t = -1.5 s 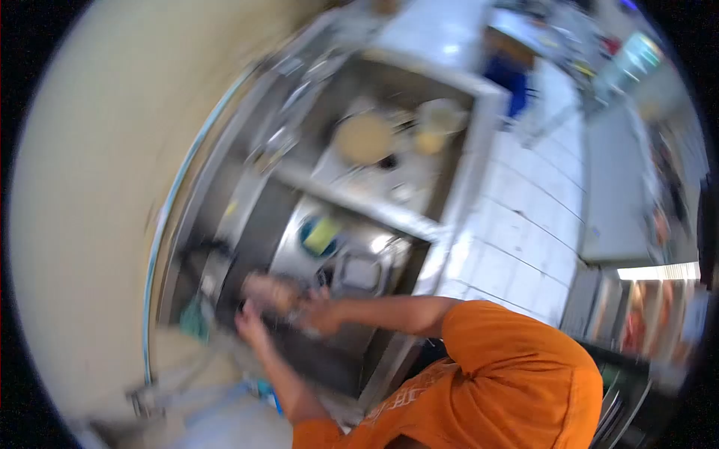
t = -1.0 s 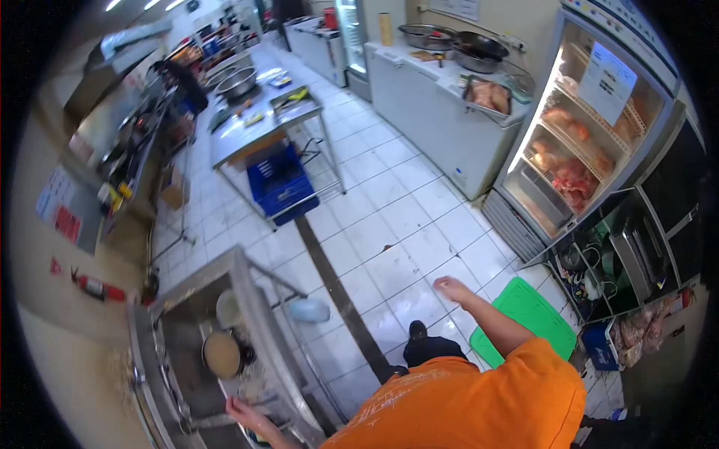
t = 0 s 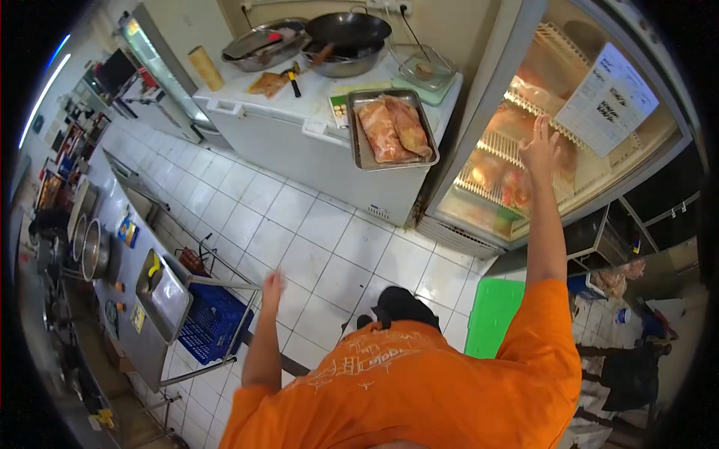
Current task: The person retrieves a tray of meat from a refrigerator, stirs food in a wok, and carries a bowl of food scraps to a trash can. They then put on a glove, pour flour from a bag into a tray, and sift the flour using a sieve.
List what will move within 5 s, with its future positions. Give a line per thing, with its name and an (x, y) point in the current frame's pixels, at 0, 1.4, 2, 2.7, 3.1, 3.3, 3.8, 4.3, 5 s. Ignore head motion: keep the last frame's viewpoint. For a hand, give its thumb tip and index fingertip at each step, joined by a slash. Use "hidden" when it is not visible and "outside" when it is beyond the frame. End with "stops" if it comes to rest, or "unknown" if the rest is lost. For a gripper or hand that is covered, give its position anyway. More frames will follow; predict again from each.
metal tray of raw meat: (392, 128) (238, 130) (137, 165) (114, 202) (113, 195) (111, 188) (111, 185) (104, 174) (104, 174)
left hand: (276, 273)/(281, 274) (211, 140)/(211, 139) (130, 185)/(129, 190) (103, 218)/(104, 222) (103, 207)/(102, 210) (101, 200)/(100, 203) (101, 195)/(100, 200) (100, 156)/(100, 156) (96, 127)/(96, 127)
right hand: (525, 140)/(543, 118) (259, 112)/(262, 120) (149, 141)/(152, 142) (120, 172)/(122, 176) (122, 138)/(126, 140) (115, 143)/(118, 146) (145, 123)/(148, 123) (120, 128)/(121, 130) (122, 111)/(125, 113)

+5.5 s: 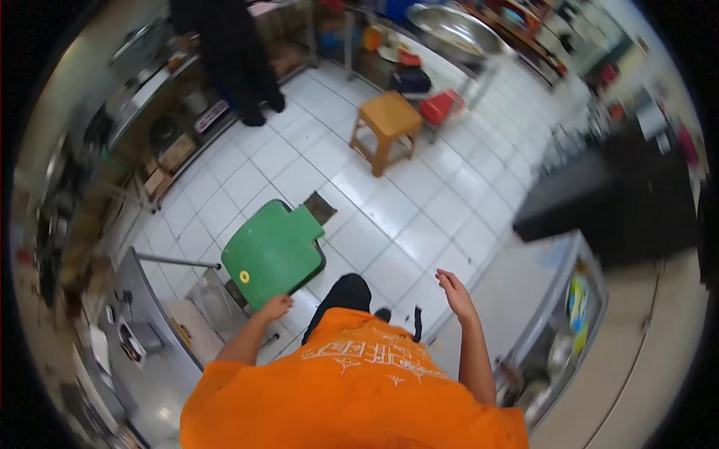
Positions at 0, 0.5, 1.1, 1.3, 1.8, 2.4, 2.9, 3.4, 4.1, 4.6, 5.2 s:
left hand: (291, 303)/(292, 302) (303, 170)/(307, 155) (252, 199)/(258, 201) (240, 198)/(250, 198) (158, 203)/(160, 203) (106, 263)/(109, 270) (82, 283)/(85, 284) (107, 306)/(110, 308) (104, 322)/(104, 320) (100, 319)/(101, 319) (93, 309)/(97, 311)
right hand: (447, 279)/(439, 276) (409, 182)/(410, 193) (316, 85)/(324, 93) (256, 97)/(265, 102) (202, 140)/(210, 143) (108, 197)/(115, 198) (83, 215)/(85, 221) (78, 207)/(78, 212) (46, 283)/(44, 281) (51, 259)/(49, 254) (39, 241)/(40, 238)

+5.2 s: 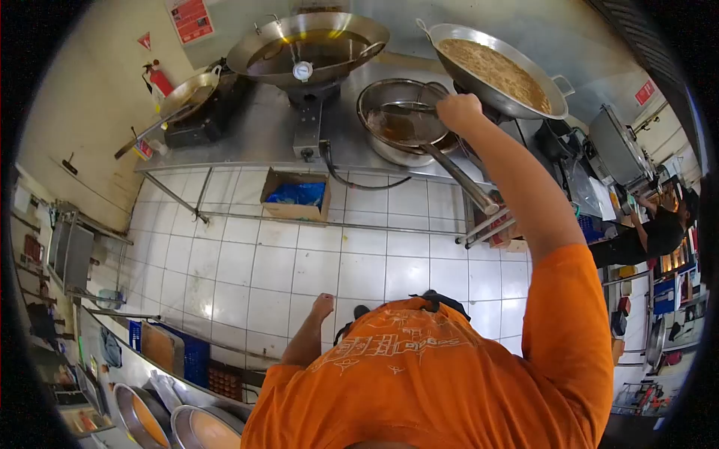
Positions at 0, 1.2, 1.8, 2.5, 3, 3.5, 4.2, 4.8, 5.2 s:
long-handled metal spatula: (418, 108) (565, 112) (511, 75) (533, 95) (538, 111) (520, 81) (538, 68) hidden hidden
left hand: (332, 295)/(332, 300) (455, 252)/(456, 248) (378, 347)/(374, 337) (331, 323)/(333, 321) (338, 306)/(339, 307) (349, 349)/(350, 348) (383, 327)/(382, 328) (409, 359)/(407, 353) (409, 393)/(410, 381)
right hand: (451, 111)/(453, 111) (605, 121)/(604, 121) (539, 86)/(537, 85) (563, 101)/(565, 97) (563, 112)/(563, 115) (542, 90)/(543, 90) (588, 90)/(584, 84) (563, 161)/(558, 141) (533, 160)/(538, 155)

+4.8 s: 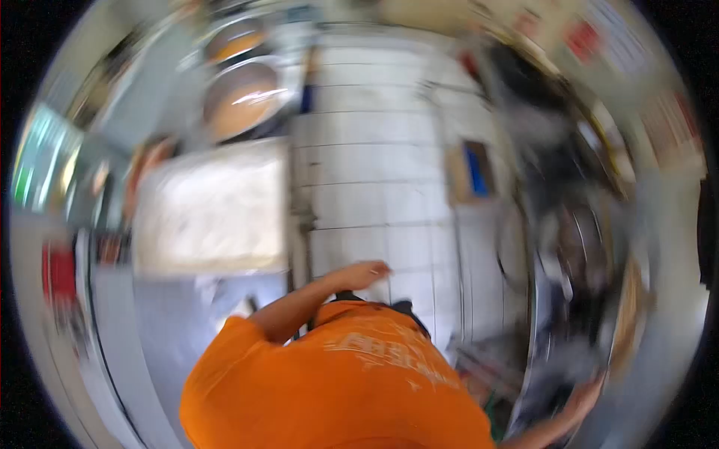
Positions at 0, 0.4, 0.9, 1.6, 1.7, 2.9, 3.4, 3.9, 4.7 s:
round metal sieve: hidden hidden hidden hidden hidden (311, 387) (321, 398) (376, 439) outside
left hand: (385, 275)/(386, 274) (365, 270)/(374, 272) (356, 270)/(350, 262) (369, 358)/(367, 365) (373, 371)/(374, 374) outside outside outside outside
right hand: (591, 374)/(605, 362) (595, 331)/(596, 339) (567, 270)/(577, 275) (483, 336)/(470, 323) (429, 305)/(426, 299) (294, 384)/(298, 372) (335, 401)/(336, 389) (376, 442)/(372, 436) outside

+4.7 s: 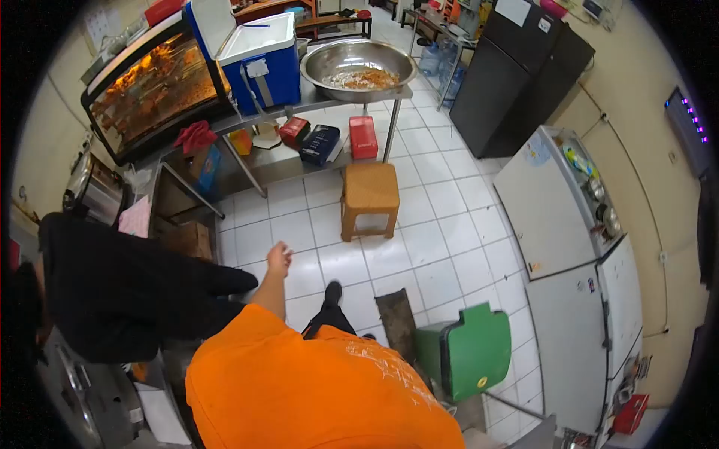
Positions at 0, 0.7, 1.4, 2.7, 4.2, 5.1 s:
round metal sieve: (445, 417) (517, 291) (495, 106) (267, 272) (211, 420) outside
large steel bowl with fried crumbs: (357, 67) (359, 70) (360, 82) (153, 413) (105, 434) (105, 434)
left hand: (281, 238)/(285, 244) (366, 96)/(370, 99) (382, 133)/(383, 134) (234, 432)/(225, 428) (102, 436)/(109, 424) outside
right hand: (453, 368)/(449, 364) (494, 274)/(490, 275) (497, 120)/(493, 124) (284, 229)/(275, 227) (189, 386)/(180, 384) outside

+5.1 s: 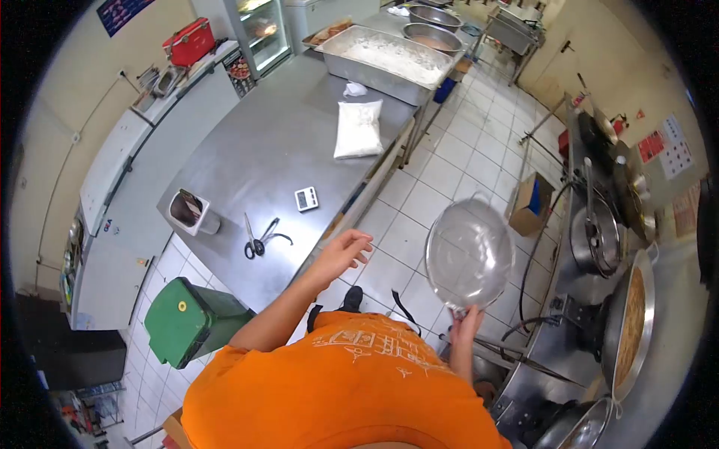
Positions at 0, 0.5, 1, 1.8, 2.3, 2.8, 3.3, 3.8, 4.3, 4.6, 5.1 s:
round metal sieve: (470, 254) (476, 82) (375, 33) (367, 45) stops
clear plastic glove: hidden hidden hidden (475, 8) (453, 32) (458, 20) (464, 9) (472, 3) (474, 9) (473, 16) (469, 32)
left hand: (368, 242)/(373, 241) (402, 185)/(399, 187) (377, 136)/(376, 140) (428, 22)/(422, 24) outside (463, 30)/(458, 31) (462, 30)/(455, 27) (470, 17)/(469, 18) (477, 24)/(478, 26) (471, 37)/(473, 39) (463, 48)/(463, 51)
right hand: (473, 304)/(481, 298) (499, 117)/(498, 116) (394, 42)/(399, 45) (479, 28)/(467, 27) (453, 39)/(454, 38) (458, 25)/(457, 29) (471, 6)/(468, 8) (476, 15)/(472, 13) (475, 22)/(474, 21) (477, 33)/(472, 27) (460, 38)/(457, 39)

